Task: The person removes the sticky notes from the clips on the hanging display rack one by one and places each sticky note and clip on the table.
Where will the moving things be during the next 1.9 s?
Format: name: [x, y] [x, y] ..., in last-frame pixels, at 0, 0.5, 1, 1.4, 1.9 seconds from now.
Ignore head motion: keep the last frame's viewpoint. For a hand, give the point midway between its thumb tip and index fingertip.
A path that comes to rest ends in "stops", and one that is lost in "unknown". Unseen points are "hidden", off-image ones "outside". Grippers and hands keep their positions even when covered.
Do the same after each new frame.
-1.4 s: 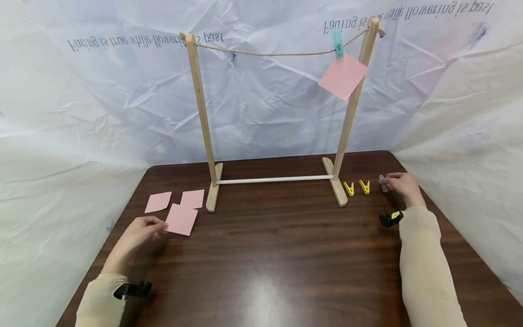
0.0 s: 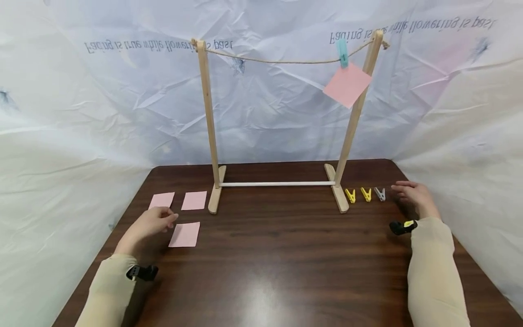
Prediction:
left hand: [175, 220] [233, 187] [289, 153] [314, 122] [352, 106]
right hand: [401, 183] [423, 141] [426, 96] [438, 48] [431, 28]

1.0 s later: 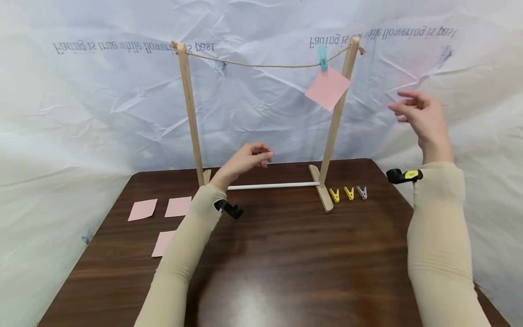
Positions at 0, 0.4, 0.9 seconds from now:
left hand: [274, 155] [297, 124] [333, 108]
right hand: [399, 99] [409, 55] [401, 36]

